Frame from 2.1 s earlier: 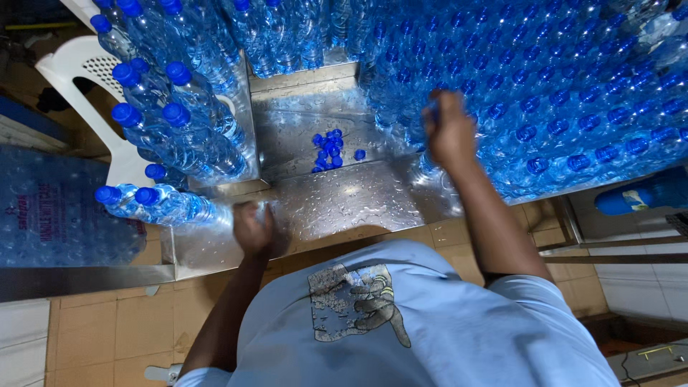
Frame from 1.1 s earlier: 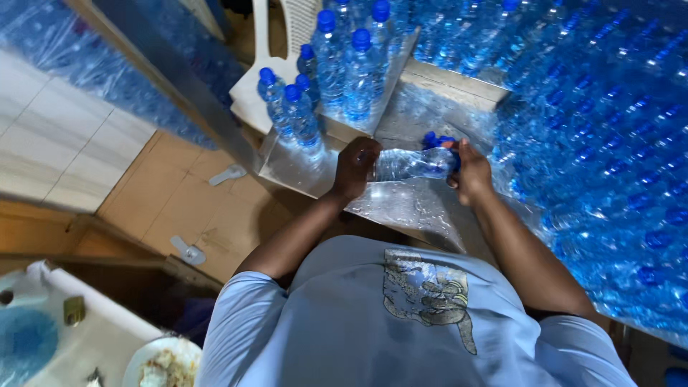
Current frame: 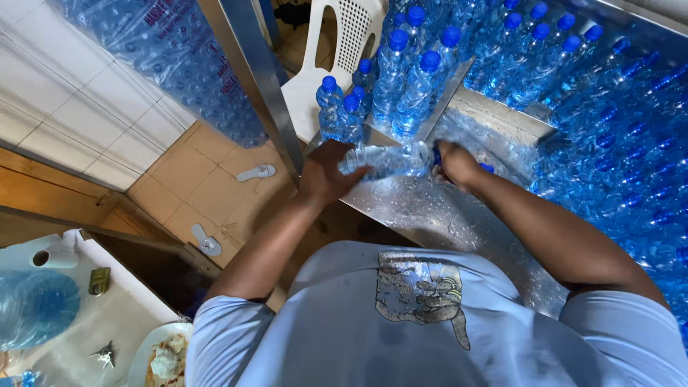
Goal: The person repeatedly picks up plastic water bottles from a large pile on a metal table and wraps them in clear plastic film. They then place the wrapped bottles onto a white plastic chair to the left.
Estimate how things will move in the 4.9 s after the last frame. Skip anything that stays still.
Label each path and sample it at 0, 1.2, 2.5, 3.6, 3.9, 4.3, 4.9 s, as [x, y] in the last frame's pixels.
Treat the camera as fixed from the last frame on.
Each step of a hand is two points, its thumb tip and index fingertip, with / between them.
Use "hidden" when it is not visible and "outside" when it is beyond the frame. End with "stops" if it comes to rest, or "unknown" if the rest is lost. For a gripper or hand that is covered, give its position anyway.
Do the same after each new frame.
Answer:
clear water bottle with blue cap: [389, 161] [315, 133] stops
clear water bottle with blue cap: hidden hidden hidden [643, 265] [601, 270] [454, 185] [401, 181]
left hand: [369, 169]/[355, 150] [341, 172]/[308, 140] [434, 197]/[442, 194] [495, 212]/[488, 202] [473, 208]/[475, 200] [425, 145]/[438, 171] [361, 161]/[373, 175]
right hand: [435, 141]/[429, 158] [452, 155]/[456, 159] [501, 198]/[505, 190] [687, 247]/outside [625, 242]/[639, 247] [501, 189]/[505, 195] [441, 176]/[452, 185]

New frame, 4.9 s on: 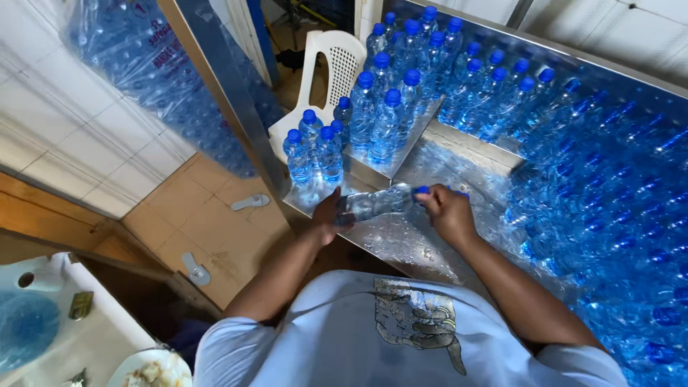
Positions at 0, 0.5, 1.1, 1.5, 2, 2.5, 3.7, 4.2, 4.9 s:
clear water bottle with blue cap: [378, 203] [349, 210] [350, 211] [294, 190] [292, 177] stops
clear water bottle with blue cap: hidden hidden hidden hidden hidden hidden [472, 250] [413, 206] [377, 199]
left hand: [341, 183]/[353, 197] [317, 194]/[321, 210] [332, 238]/[328, 226] [316, 195]/[287, 190] [320, 209]/[298, 206] [403, 218]/[410, 214] [443, 212]/[453, 243] [392, 208]/[379, 183] [352, 189]/[346, 188]
right hand: [413, 198]/[424, 207] [379, 223]/[395, 199] [375, 189]/[386, 211] [277, 182]/[284, 162] [416, 190]/[420, 176] [475, 201]/[478, 183] [512, 258]/[520, 255] [474, 191]/[449, 199] [424, 183]/[408, 191]

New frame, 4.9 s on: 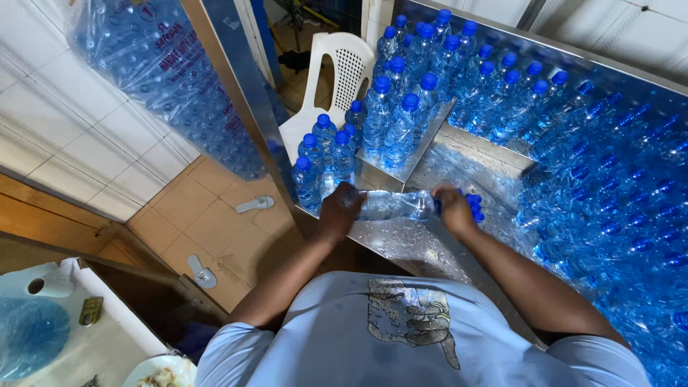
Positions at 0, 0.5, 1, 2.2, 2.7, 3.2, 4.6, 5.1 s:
clear water bottle with blue cap: [393, 205] [388, 215] [377, 210] [330, 181] stops
clear water bottle with blue cap: hidden hidden hidden hidden hidden [548, 198] [424, 213] [410, 207]
left hand: [367, 196]/[360, 194] [358, 203]/[350, 207] [342, 200]/[339, 208] [362, 223]/[366, 212] [426, 220]/[429, 217] [435, 220]/[437, 218] [395, 198]/[390, 200] [374, 187]/[374, 187]
right hand: [440, 188]/[423, 197] [428, 200]/[435, 218] [429, 195]/[425, 212] [460, 201]/[470, 194] [454, 224]/[470, 221] [557, 180]/[576, 179] [477, 203]/[467, 228] [473, 208]/[461, 230]

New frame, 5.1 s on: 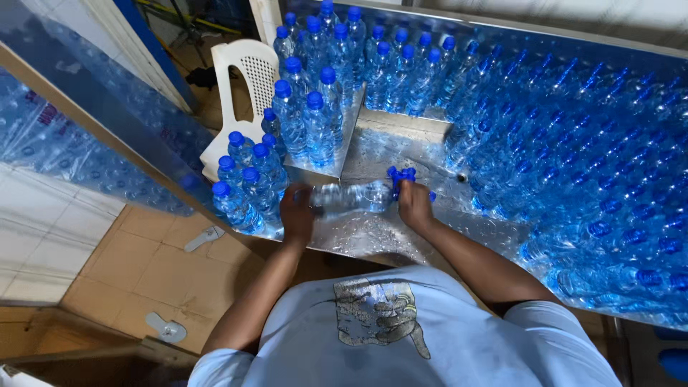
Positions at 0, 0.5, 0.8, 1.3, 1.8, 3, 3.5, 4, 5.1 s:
clear water bottle with blue cap: [350, 197] [350, 220] [305, 192] [291, 177] stops
clear water bottle with blue cap: hidden hidden hidden hidden [452, 164] [411, 202] [373, 222] [350, 209] [317, 184]
left hand: [309, 188]/[309, 188] [340, 267]/[351, 263] [331, 226]/[324, 204] [328, 214]/[309, 190] [375, 195]/[369, 191] [389, 196]/[383, 182] [341, 213]/[342, 208] [315, 201]/[317, 198] [331, 217]/[344, 208]
right hand: [405, 182]/[402, 204] [361, 188]/[375, 209] [287, 182]/[292, 166] [417, 182]/[434, 173] [443, 145]/[448, 145] [446, 179]/[438, 189] [416, 193]/[404, 195] [387, 195]/[385, 202] [324, 259]/[323, 230]

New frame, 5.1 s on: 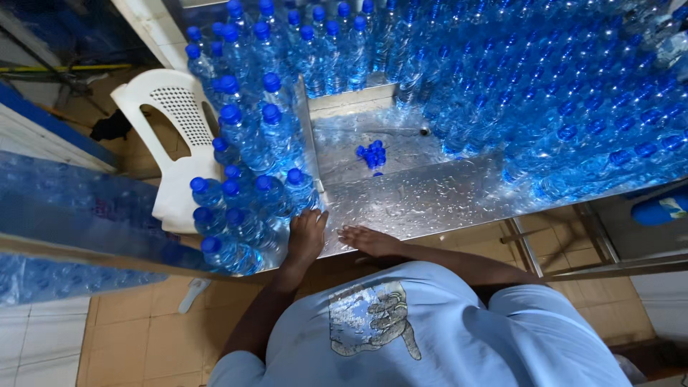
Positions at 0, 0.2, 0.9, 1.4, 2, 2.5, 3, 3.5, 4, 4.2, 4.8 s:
clear water bottle with blue cap: hidden hidden hidden [417, 75] [411, 105] [371, 214] [342, 243] [324, 246] [339, 250] [314, 239] [278, 227]
left hand: [328, 222]/[336, 209] [348, 223]/[351, 217] [367, 199]/[365, 201] [370, 199]/[368, 199] [365, 198]/[364, 197] [333, 205]/[341, 205] [318, 245]/[321, 248] [300, 246]/[304, 255] [338, 276]/[326, 261] [321, 264]/[291, 253] [308, 225]/[275, 246]
right hand: [342, 266]/[328, 239] [391, 186]/[392, 176] [392, 160]/[384, 158] [412, 63]/[416, 51] [412, 86]/[414, 76] [381, 174]/[375, 181] [359, 219]/[364, 200] [351, 216]/[358, 213] [355, 226]/[376, 239] [337, 206]/[341, 209] [377, 177]/[375, 170]

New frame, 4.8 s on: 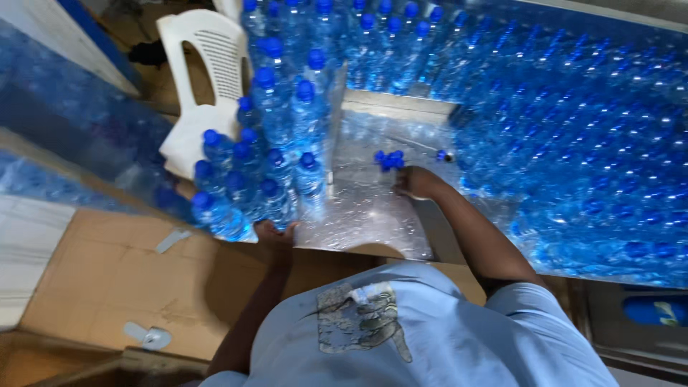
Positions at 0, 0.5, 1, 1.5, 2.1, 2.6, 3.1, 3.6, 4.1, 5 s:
clear water bottle with blue cap: hidden hidden [462, 64] [443, 81] [350, 223] [316, 246] [307, 242] [253, 243] [253, 225] [253, 225]
left hand: [307, 209]/[269, 219] [360, 209]/[340, 223] [374, 205]/[359, 215] [358, 214]/[350, 226] [312, 222]/[312, 222] [283, 236]/[281, 243] [278, 253]/[270, 251] [279, 241]/[243, 233] [274, 237]/[247, 241] [365, 213]/[360, 216]
right hand: [390, 185]/[391, 178] [430, 134]/[430, 120] [464, 37]/[466, 20] [443, 61]/[451, 61] [385, 191]/[372, 192] [351, 211]/[341, 217] [344, 212]/[354, 232] [234, 247]/[239, 219] [354, 237]/[348, 210] [452, 34]/[450, 9]

